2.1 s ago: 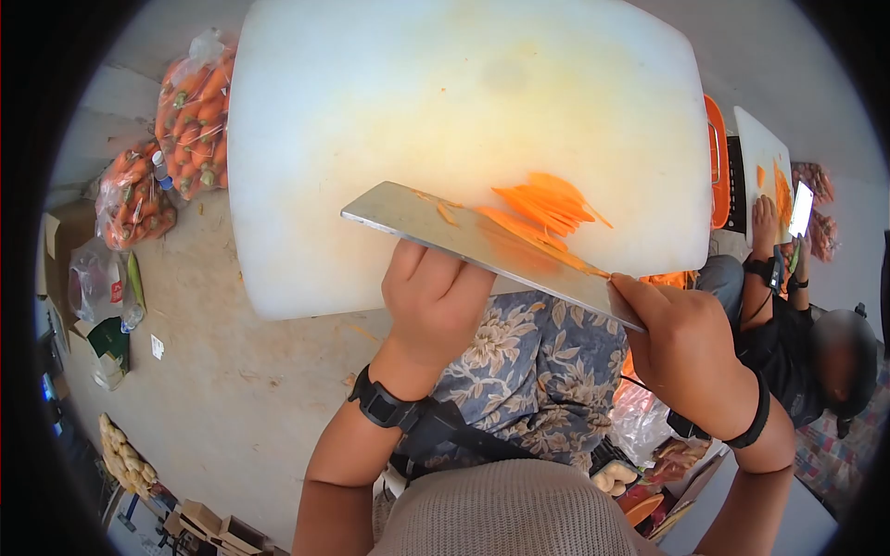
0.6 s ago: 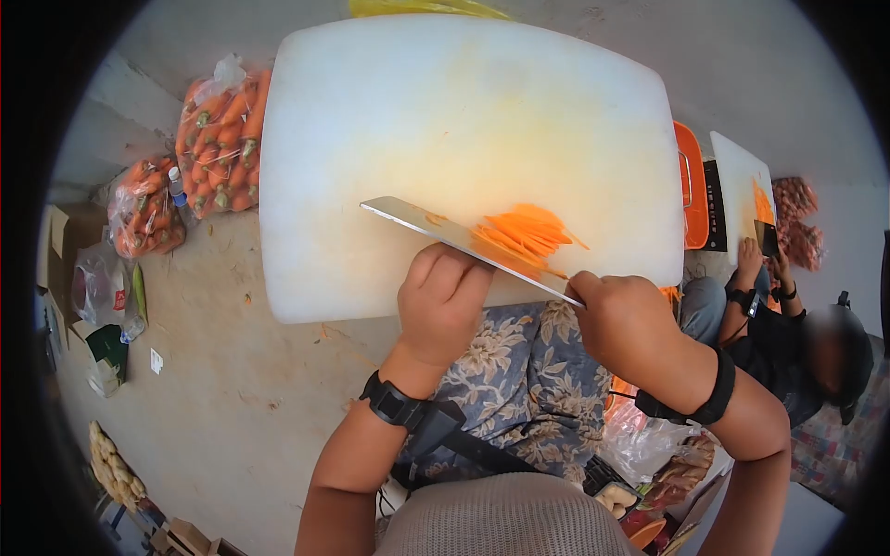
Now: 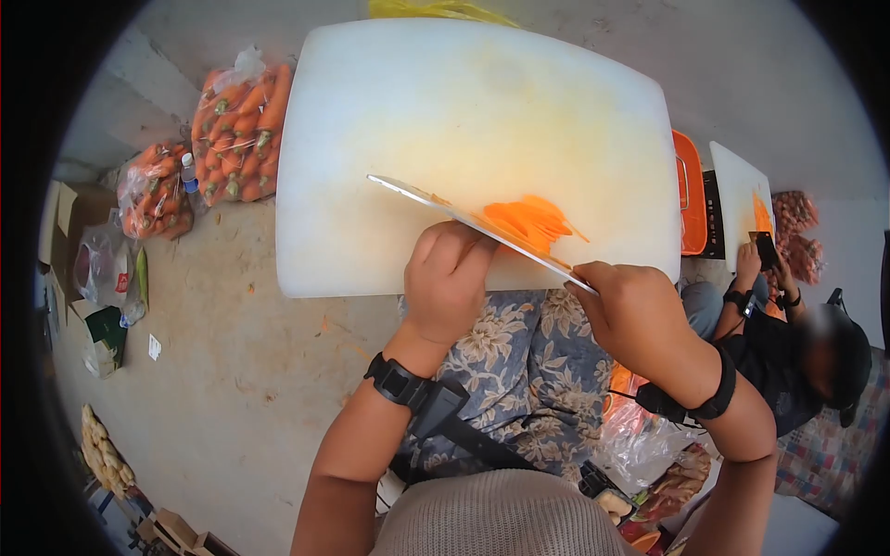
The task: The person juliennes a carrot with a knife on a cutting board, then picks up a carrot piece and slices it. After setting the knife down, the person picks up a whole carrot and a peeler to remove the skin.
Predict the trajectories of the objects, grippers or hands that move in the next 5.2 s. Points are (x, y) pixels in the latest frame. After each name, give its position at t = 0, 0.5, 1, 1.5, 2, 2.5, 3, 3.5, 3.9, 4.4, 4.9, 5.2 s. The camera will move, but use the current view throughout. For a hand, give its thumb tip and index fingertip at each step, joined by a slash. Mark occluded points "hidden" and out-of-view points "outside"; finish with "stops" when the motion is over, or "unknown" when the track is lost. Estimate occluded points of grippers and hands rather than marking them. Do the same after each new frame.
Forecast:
steel cleaver knife: (478, 227) (489, 237) (449, 211) (508, 238) (472, 224) (476, 203) (505, 226) (494, 223) (455, 200) (477, 204) stops
carrot chunk: hidden hidden hidden (476, 224) (483, 227) (490, 230) (497, 233) (491, 232) (487, 234) (483, 236) stops
left hand: (483, 253)/(492, 236) (484, 253)/(492, 241) (483, 254)/(495, 234) (484, 251)/(493, 234) (489, 250)/(499, 235) (487, 248)/(499, 239) (488, 248)/(498, 242) (486, 248)/(498, 242) (485, 247)/(495, 241) (469, 243)/(470, 231) (472, 245)/(473, 238) (471, 243)/(470, 239)
right hand: (576, 292)/(583, 282) (589, 299)/(593, 290) (547, 269)/(555, 263) (603, 310)/(607, 303) (574, 291)/(579, 284) (547, 272)/(562, 272) (580, 299)/(594, 303) (576, 299)/(592, 301) (536, 276)/(541, 276) (541, 283)/(555, 282) (562, 293)/(576, 290) (556, 286)/(576, 283)

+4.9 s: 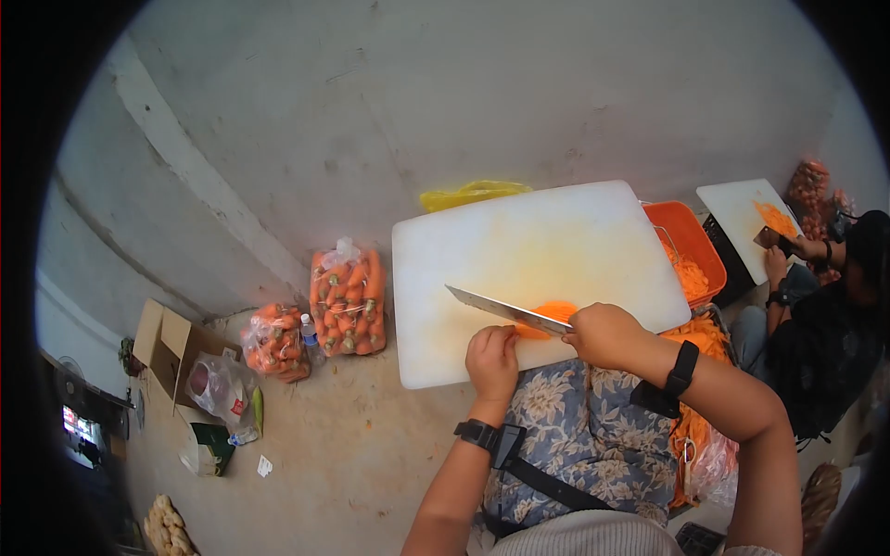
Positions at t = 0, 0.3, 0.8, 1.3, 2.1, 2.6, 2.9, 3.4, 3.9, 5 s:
steel cleaver knife: (506, 311) (507, 309) (492, 303) (507, 306) (483, 306) (593, 242) (599, 246) (592, 246) stops
carrot chunk: (520, 331) (520, 333) (519, 330) (519, 329) (515, 333) (499, 335) (465, 290) (479, 303) stops
left hand: (513, 336)/(512, 331) (513, 336)/(511, 332) (512, 336)/(510, 333) (510, 335)/(510, 333) (506, 339)/(507, 336) (500, 340)/(499, 334) (470, 301)/(472, 292) (531, 329)/(514, 301) (574, 318)/(565, 295) (574, 318)/(565, 299)
right hand: (568, 343)/(583, 341) (564, 341)/(582, 338) (545, 339)/(555, 338) (559, 340)/(575, 339) (536, 343)/(548, 342) (626, 288)/(636, 292) stops

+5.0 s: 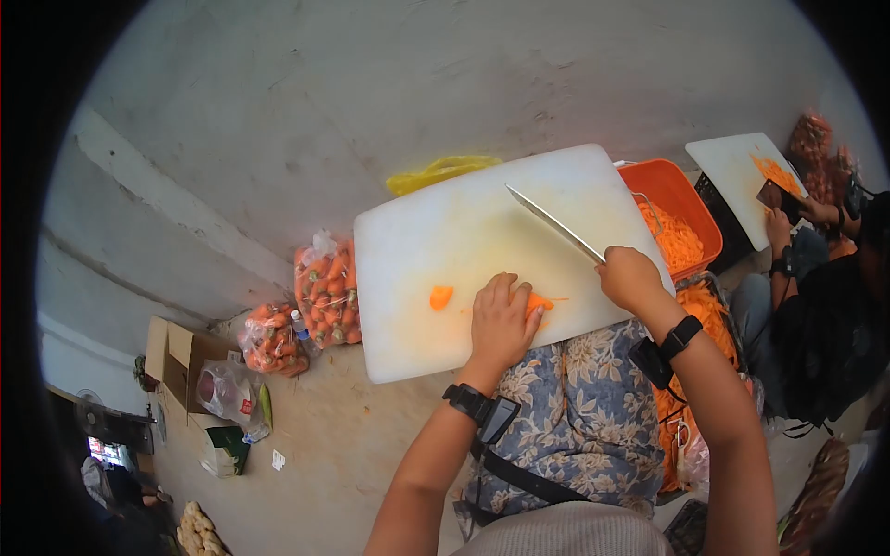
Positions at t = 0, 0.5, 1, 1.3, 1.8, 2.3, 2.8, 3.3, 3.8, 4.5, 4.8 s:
steel cleaver knife: (553, 224) (555, 244) (526, 295) (517, 297) (528, 307) (531, 312) (503, 298) (499, 305) (528, 289) (513, 286) (547, 286)
pile of carrot slices: (530, 302) (519, 305) (516, 306) (518, 311) (519, 316) (520, 319) (516, 302) stops
left hand: (538, 305)/(527, 284) (510, 315)/(509, 295) (511, 323)/(514, 302) (511, 329)/(513, 308) (510, 333)/(513, 313) (512, 336)/(513, 319) (508, 327)/(511, 308) (509, 330)/(511, 308) (512, 330)/(510, 298) stops
right hand: (601, 273)/(609, 273) (602, 288)/(619, 292) (583, 317)/(588, 310) (587, 319)/(578, 298) (601, 312)/(580, 288) (607, 303)/(577, 278) (576, 303)/(559, 286) (581, 305)/(565, 289) (587, 303)/(599, 300) (572, 301)/(585, 299) (599, 305)/(619, 303)

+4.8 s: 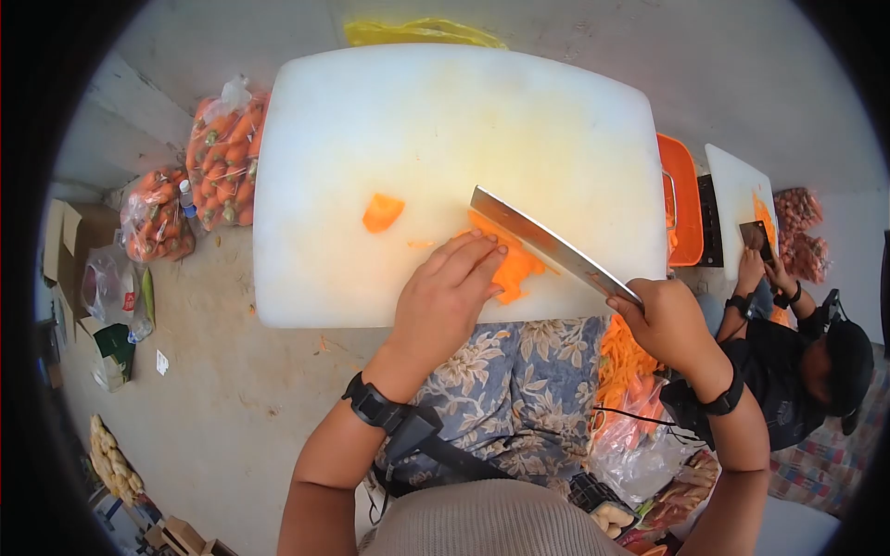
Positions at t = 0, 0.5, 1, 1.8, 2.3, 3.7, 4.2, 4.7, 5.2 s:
steel cleaver knife: (548, 243) (485, 216) (512, 226) (508, 213) (505, 232) (506, 217) (506, 222) (514, 217) (505, 223)
left hand: (491, 286)/(502, 252) (495, 289)/(503, 255) (499, 291)/(509, 257) (500, 291)/(507, 262) (500, 291)/(504, 262) (501, 288)/(501, 262) (504, 287)/(501, 259) (500, 290)/(493, 266) (499, 289)/(491, 271)
right hand: (612, 302)/(631, 307) (558, 278)/(578, 285) (575, 296)/(592, 301) (571, 304)/(583, 310) (558, 306)/(574, 313) (563, 304)/(578, 314) (562, 302)/(575, 309) (568, 310)/(582, 319) (559, 306)/(575, 314)

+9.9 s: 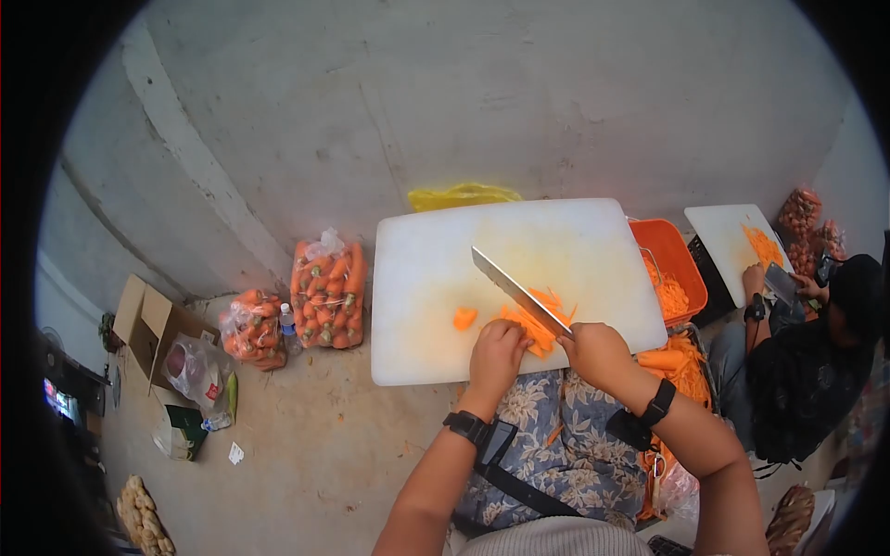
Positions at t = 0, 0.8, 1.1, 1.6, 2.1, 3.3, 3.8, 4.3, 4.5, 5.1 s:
steel cleaver knife: (519, 293) (525, 292) (519, 295) (519, 310) (517, 305) (517, 302) (520, 284) (521, 312) (518, 308) (516, 316)

